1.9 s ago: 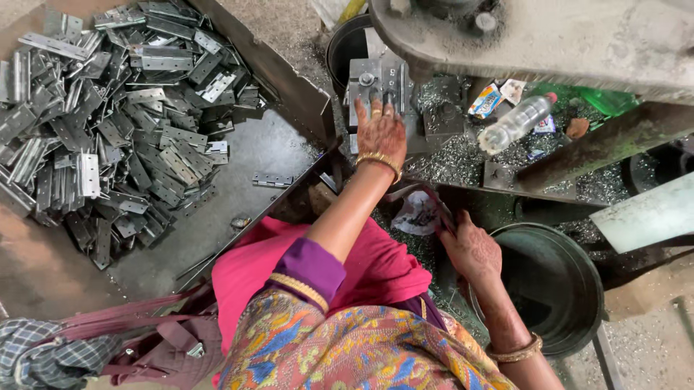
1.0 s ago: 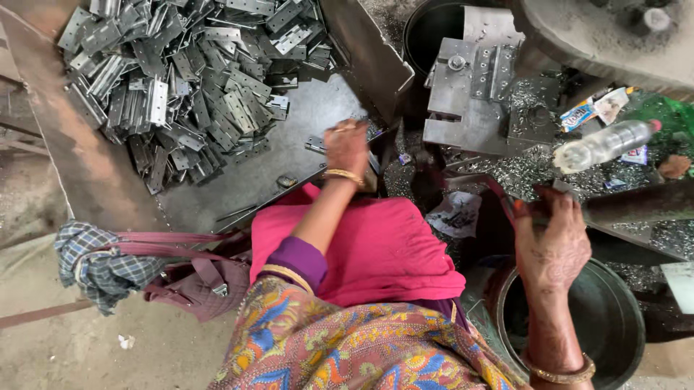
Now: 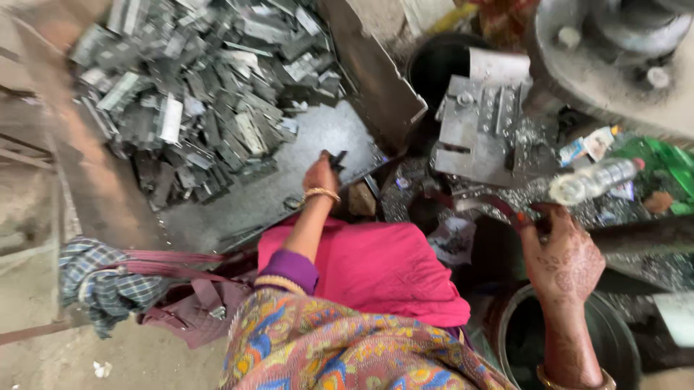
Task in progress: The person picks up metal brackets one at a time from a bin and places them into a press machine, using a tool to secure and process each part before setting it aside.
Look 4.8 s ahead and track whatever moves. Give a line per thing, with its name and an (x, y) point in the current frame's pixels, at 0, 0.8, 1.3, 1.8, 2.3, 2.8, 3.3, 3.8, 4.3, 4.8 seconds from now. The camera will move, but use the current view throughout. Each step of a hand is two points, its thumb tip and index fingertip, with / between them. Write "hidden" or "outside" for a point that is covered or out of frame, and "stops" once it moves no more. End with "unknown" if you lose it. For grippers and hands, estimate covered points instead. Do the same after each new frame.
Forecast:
curved dark red press lever: (493, 203) hidden hidden (528, 209) (513, 210) (505, 216) (510, 213) (506, 213) (504, 218) (509, 220)
steel hinge bracket: (336, 163) (518, 198) (537, 203) (491, 146) (494, 131) (490, 123) (498, 113) (500, 104) (497, 96) (498, 94)
steel hinge bracket: hidden (526, 178) (529, 176) (492, 166) (503, 148) hidden hidden hidden hidden hidden
left hand: (330, 164)/(329, 157) (502, 197)/(506, 177) (500, 194)/(508, 173) (467, 158)/(467, 140) (491, 160)/(480, 146) (486, 153)/(479, 140) (487, 149)/(478, 140) (490, 142)/(488, 124) (491, 128)/(483, 113) (486, 134)/(482, 119)
right hand: (521, 217)/(541, 208) (548, 222)/(561, 187) (526, 225)/(551, 184) (537, 209)/(554, 182) (510, 228)/(539, 204) (505, 246)/(526, 240) (508, 240)/(531, 234) (507, 245)/(535, 234) (503, 252)/(525, 249) (513, 248)/(539, 242)

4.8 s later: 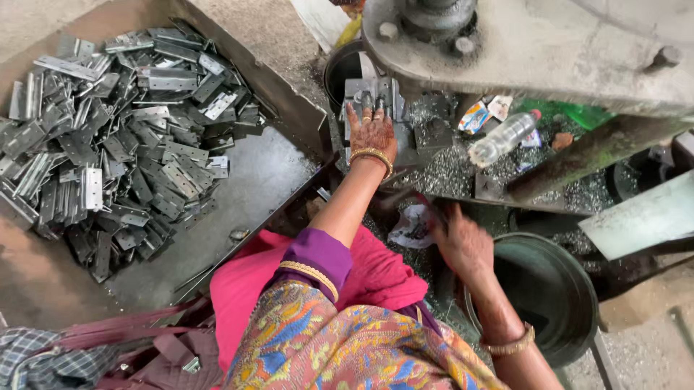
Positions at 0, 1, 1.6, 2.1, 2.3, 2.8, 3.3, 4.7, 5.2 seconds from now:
curved dark red press lever: (424, 199) (413, 183) (424, 203) (423, 208) (425, 197) (426, 195) (425, 199) (430, 189) (419, 195)
steel hinge bracket: hidden (389, 141) (383, 130) (380, 131) (384, 117) (388, 103) (384, 104) hidden hidden
steel hinge bracket: hidden hidden hidden hidden hidden hidden hidden (240, 183) (266, 201)
left hand: (387, 130)/(383, 119) (390, 156)/(387, 149) (392, 149)/(386, 141) (392, 149)/(386, 143) (394, 138)/(389, 128) (393, 127)/(389, 118) (392, 131)/(385, 119) (256, 206)/(251, 193) (254, 221)/(252, 211)
right hand: (433, 223)/(455, 213) (422, 189)/(438, 172) (428, 231)/(446, 222) (429, 234)/(447, 229) (434, 220)/(451, 214) (433, 221)/(454, 214) (431, 225)/(451, 216) (477, 180)/(492, 169) (443, 197)/(457, 185)

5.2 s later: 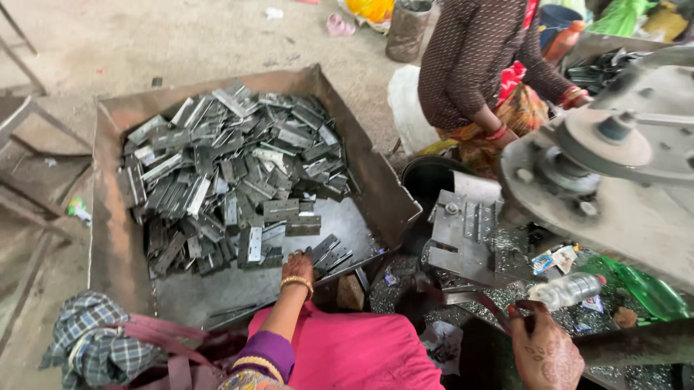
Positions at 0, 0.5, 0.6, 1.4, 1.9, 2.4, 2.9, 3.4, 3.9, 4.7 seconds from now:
curved dark red press lever: (485, 300) (490, 300) (490, 305) (487, 298) (480, 316) (480, 318) (475, 310) (487, 312) (505, 302) (475, 324)
steel hinge bracket: (322, 249) (321, 252) (324, 245) (462, 238) (463, 229) (465, 220) (465, 213) (469, 206) hidden hidden
steel hinge bracket: hidden hidden hidden (480, 250) (480, 250) hidden hidden hidden (494, 236) (465, 231)
left hand: (306, 263)/(306, 253) (306, 262)/(300, 256) (319, 246)/(310, 238) (471, 261)/(462, 250) (470, 250)/(461, 239) (466, 250)/(458, 243) (467, 242)/(460, 233) (471, 228)/(464, 216) (497, 249)/(494, 243) (468, 251)/(463, 244)
right hand: (509, 311)/(523, 304) (514, 311)/(524, 306) (515, 315)/(525, 311) (486, 319)/(509, 303) (485, 345)/(502, 337) (484, 348)/(500, 340) (479, 341)/(499, 334) (495, 338)/(516, 330) (520, 301)/(532, 294) (477, 357)/(489, 361)

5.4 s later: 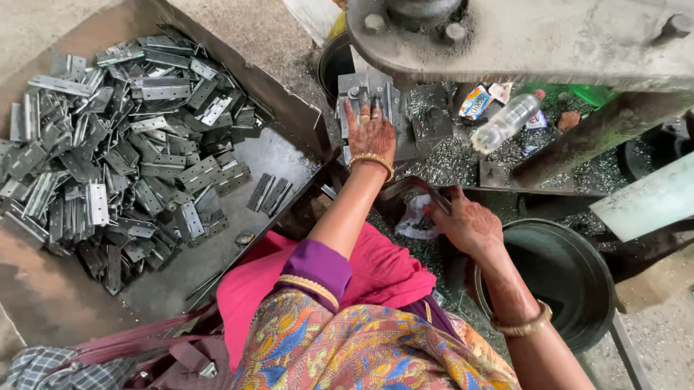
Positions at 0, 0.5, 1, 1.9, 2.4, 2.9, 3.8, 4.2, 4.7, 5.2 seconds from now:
curved dark red press lever: (426, 188) (426, 186) (425, 202) (409, 183) (403, 186) (409, 183) (422, 177) (421, 181) (427, 189) (426, 190)
steel hinge bracket: (275, 196) (275, 196) (275, 196) (285, 190) (299, 174) (431, 174) (385, 125) (380, 122) (379, 113) (378, 103)
steel hinge bracket: hidden hidden hidden hidden hidden (432, 150) (403, 134) (403, 134) hidden hidden
left hand: (389, 130)/(381, 121) (388, 125)/(386, 107) (363, 145)/(357, 122) (282, 196)/(277, 182) (306, 184)/(294, 170) (420, 181)/(418, 153) (384, 141)/(380, 121) (395, 146)/(387, 139) (393, 144)/(389, 136) (388, 137)/(384, 127)
right hand: (434, 216)/(454, 203) (433, 212)/(452, 193) (446, 220)/(459, 207) (435, 182)/(451, 171) (421, 187)/(440, 168) (435, 201)/(448, 150) (435, 179)/(450, 153) (428, 191)/(447, 169) (437, 216)/(454, 200) (435, 215)/(455, 203)

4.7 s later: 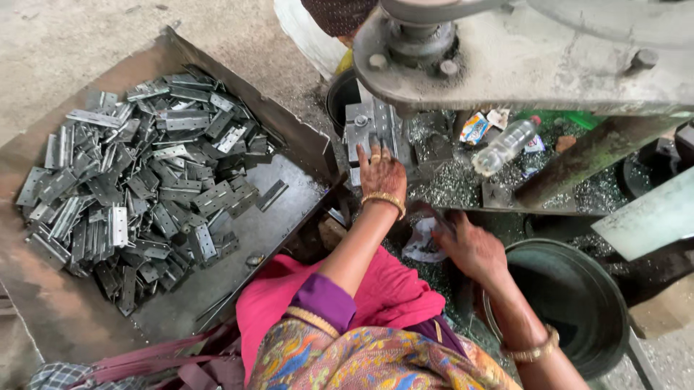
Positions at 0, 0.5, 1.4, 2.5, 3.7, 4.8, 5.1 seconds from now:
steel hinge bracket: (381, 141) (379, 132) (377, 122) hidden hidden hidden hidden
steel hinge bracket: hidden hidden hidden (404, 143) (395, 157) (380, 141) (384, 137)
left hand: (395, 169)/(391, 161) (390, 162)/(386, 154) (388, 154)/(384, 141) (409, 160)/(410, 147) (403, 170)/(404, 165) (392, 165)/(385, 156) (394, 164)/(388, 158)
right hand: (439, 236)/(456, 220) (437, 236)/(457, 223) (436, 248)/(458, 231) (431, 215)/(449, 196) (429, 213)/(445, 193) (437, 247)/(453, 242) (437, 229)/(455, 217)

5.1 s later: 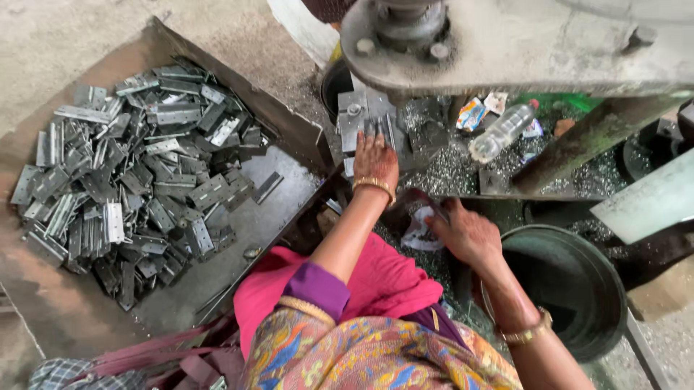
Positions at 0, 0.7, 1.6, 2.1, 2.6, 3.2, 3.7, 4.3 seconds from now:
curved dark red press lever: (424, 198) (425, 214) (411, 214) (419, 209) (414, 203) (423, 198) (429, 218) (426, 212)
steel hinge bracket: (378, 130) (372, 113) (375, 87) (375, 87) hidden hidden hidden hidden
steel hinge bracket: (267, 187) (267, 187) (267, 187) (263, 209) (297, 183) (387, 155) (373, 140) (374, 130)
left hand: (388, 157)/(382, 151) (383, 135)/(374, 124) (325, 204)/(317, 189) (281, 210)/(272, 201) (298, 195)/(292, 183) (401, 176)/(391, 165) (389, 160)/(382, 150) (382, 151)/(376, 146)
right hand: (432, 222)/(451, 210) (434, 246)/(453, 235) (432, 229)/(452, 210) (448, 213)/(462, 195) (439, 205)/(458, 198) (431, 203)/(444, 190) (442, 255)/(455, 246) (437, 241)/(457, 228)

